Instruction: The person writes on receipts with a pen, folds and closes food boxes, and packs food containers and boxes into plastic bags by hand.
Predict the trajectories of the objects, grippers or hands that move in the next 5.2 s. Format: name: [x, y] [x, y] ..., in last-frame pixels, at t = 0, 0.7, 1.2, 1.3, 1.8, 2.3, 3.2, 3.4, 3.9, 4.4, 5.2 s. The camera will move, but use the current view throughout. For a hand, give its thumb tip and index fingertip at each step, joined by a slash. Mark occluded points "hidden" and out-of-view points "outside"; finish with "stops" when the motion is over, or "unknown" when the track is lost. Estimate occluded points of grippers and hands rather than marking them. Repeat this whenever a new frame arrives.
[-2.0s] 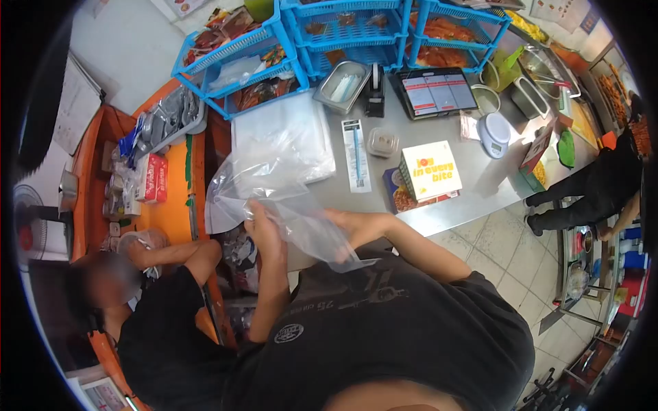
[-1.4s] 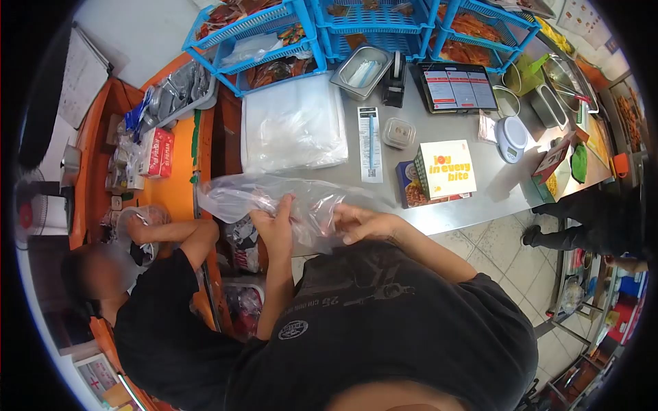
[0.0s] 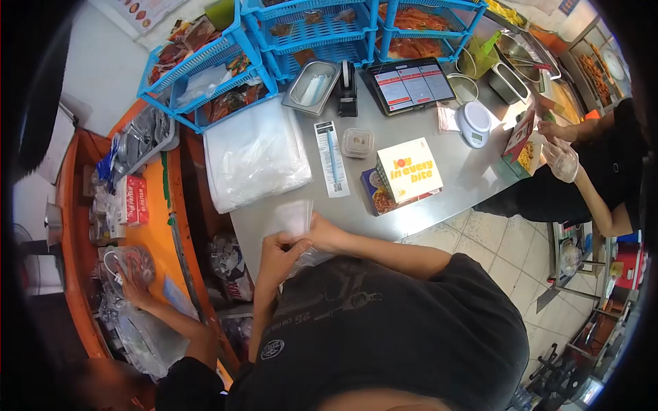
clear plastic bag: [293, 228] [290, 226] [306, 258] [297, 270] [298, 226] [278, 226] [288, 217] stops
left hand: [307, 245]/[303, 247] [204, 281]/[196, 292] [219, 276]/[233, 274] [205, 281]/[220, 280] [270, 222]/[268, 215] [227, 227]/[220, 228] [341, 212]/[332, 181] [389, 182]/[360, 158] [402, 185]/[376, 169] [395, 186]/[375, 172] [395, 187]/[375, 175]
right hand: [280, 237]/[287, 238] [385, 167]/[399, 186] [374, 193]/[354, 212] [379, 206]/[371, 239] [310, 156]/[324, 144] [327, 236]/[314, 206] [428, 133]/[429, 124] [450, 138]/[438, 136] [422, 108]/[426, 100] [417, 116]/[428, 100] [418, 100]/[418, 82]

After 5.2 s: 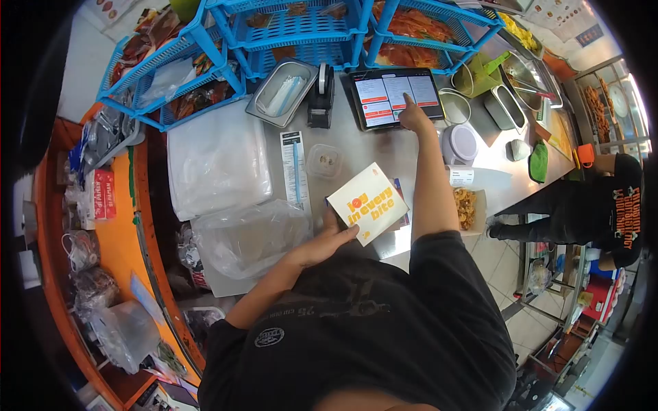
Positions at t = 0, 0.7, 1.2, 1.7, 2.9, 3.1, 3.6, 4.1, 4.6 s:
small white paper receipt: [462, 177] [462, 177] [462, 177] [383, 160] [476, 166] [473, 176] stops
left hand: [357, 226]/[339, 203] [356, 227]/[343, 205] [355, 228]/[339, 206] [332, 221]/[314, 192] [369, 161]/[367, 145] [349, 168]/[349, 157] [325, 194]/[319, 177] [367, 232]/[370, 203] unknown
right hand: [402, 116]/[405, 95] [401, 109]/[414, 87] [448, 206]/[455, 191] [394, 156]/[398, 148] [489, 179]/[490, 164] [485, 175]/[482, 165] [481, 160]/[472, 134] [381, 120]/[376, 106] [387, 132]/[382, 120]

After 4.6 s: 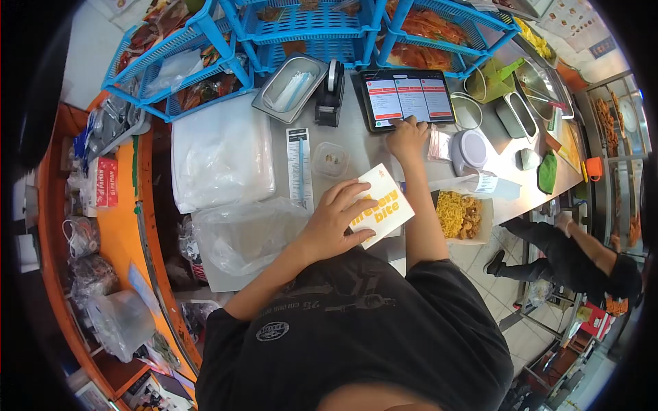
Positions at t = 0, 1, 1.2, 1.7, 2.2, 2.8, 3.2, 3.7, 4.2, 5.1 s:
clear plastic bag: [247, 236] [247, 236] [247, 236] [247, 236] [247, 236] [245, 225] [251, 227] [247, 256] [225, 280] [208, 296]
white 'joy in every bite' box: [379, 207] [381, 211] [385, 204] [306, 228] [249, 242] [257, 246] stops
blue printed food box: hidden hidden [346, 220] [234, 215] [209, 236] [229, 251] stops
right hand: [397, 134]/[392, 121] [400, 211]/[402, 193] [422, 197]/[406, 196] [313, 254]/[325, 205] [241, 255]/[253, 237] [283, 222]/[288, 212] [287, 267]/[301, 247] [302, 247]/[305, 244] [282, 272]/[288, 278] [335, 165]/[333, 132]

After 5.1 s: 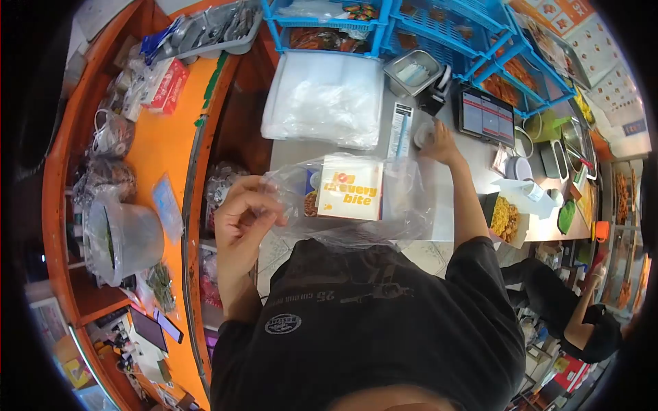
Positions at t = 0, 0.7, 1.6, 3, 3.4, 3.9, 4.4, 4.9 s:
clear plastic bag: [344, 197] [320, 186] [305, 186] [329, 168] [329, 168] [329, 168] [341, 172] [313, 171]
small thin clear plastic packet: hidden hidden hidden [311, 8] [299, 29] [384, 49] [331, 128] hidden
left hand: [276, 216]/[280, 196] [257, 208]/[256, 169] [243, 179]/[249, 167] [308, 21]/[309, 23] [291, 28]/[282, 29] [260, 97]/[243, 72] [305, 147]/[311, 111] [234, 147]/[227, 123]
right hand: [428, 145]/[438, 118] [287, 201]/[285, 190] [367, 201]/[371, 193] [319, 17]/[327, 15] [295, 67]/[292, 42] [356, 51]/[351, 46] [289, 135]/[290, 142] [351, 168]/[356, 143]

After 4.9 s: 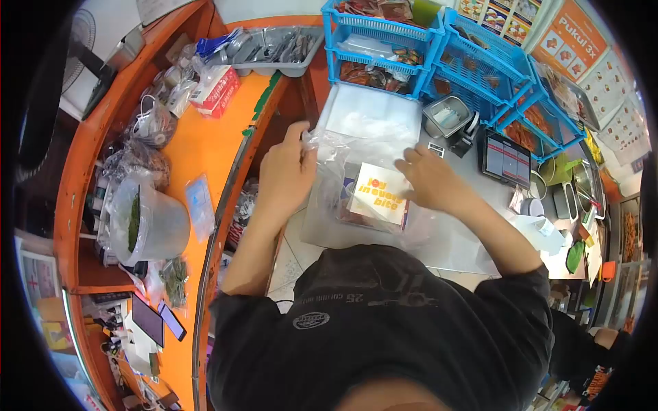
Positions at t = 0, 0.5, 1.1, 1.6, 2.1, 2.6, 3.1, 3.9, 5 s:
clear plastic bag: [360, 190] [376, 196] [371, 194] [383, 195] [374, 195] [363, 201] [384, 208] [359, 210] [358, 193]
white 'joy in every bite' box: [379, 193] [379, 193] [379, 193] [379, 193] [386, 192] [365, 191] [384, 201] [360, 205] [343, 175]
blue printed food box: [350, 200] [350, 200] [350, 200] [350, 200] [394, 218] [362, 218] [405, 207] [386, 225] [381, 211]
left hand: [310, 151]/[306, 129] [360, 177]/[361, 164] [338, 181]/[338, 171] [349, 184]/[350, 180] [350, 211]/[354, 176] [376, 217]/[367, 169] [371, 216]/[389, 173] [380, 191]/[375, 188] [384, 166]/[377, 152]
right hand: [400, 188]/[405, 168] [361, 160]/[369, 170] [433, 204]/[456, 178] [461, 203]/[458, 200] [451, 183]/[449, 178] [393, 190]/[393, 196] [370, 238]/[365, 234] [437, 206]/[446, 185] [398, 178]/[378, 182]

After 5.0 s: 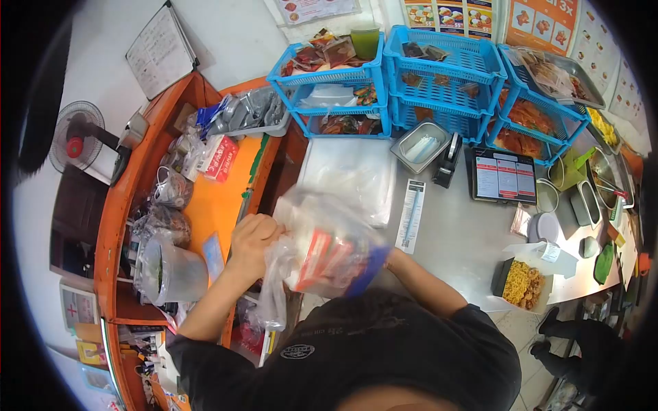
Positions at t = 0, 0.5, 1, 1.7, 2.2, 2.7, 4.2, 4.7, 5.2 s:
clear plastic bag: [327, 247] [346, 263] [354, 258] [344, 265] [342, 273] [323, 273] [350, 264] [332, 260] [335, 258]
white 'joy in every bite' box: [314, 231] [338, 259] [347, 257] [351, 246] [347, 249] hidden hidden [344, 260] [350, 260]
blue printed food box: [347, 262] [365, 266] [374, 260] [371, 277] hidden hidden hidden hidden hidden
thin white bag tie: hidden hidden hidden [363, 246] hidden hidden hidden [339, 265] [349, 258]
left hand: [289, 240]/[282, 228] [324, 253]/[324, 255] [351, 259]/[347, 246] [337, 270]/[340, 256] [339, 269]/[340, 255] [340, 273]/[338, 262] [335, 267]/[340, 258] [339, 255]/[337, 251] [340, 255]/[343, 249]
right hand: [354, 232]/[341, 235] [414, 141]/[415, 140] [418, 141]/[418, 140] [365, 251]/[364, 247] [360, 252]/[360, 248] [343, 259]/[336, 247] [356, 258]/[358, 250] [345, 274]/[343, 262] [354, 262]/[351, 261]

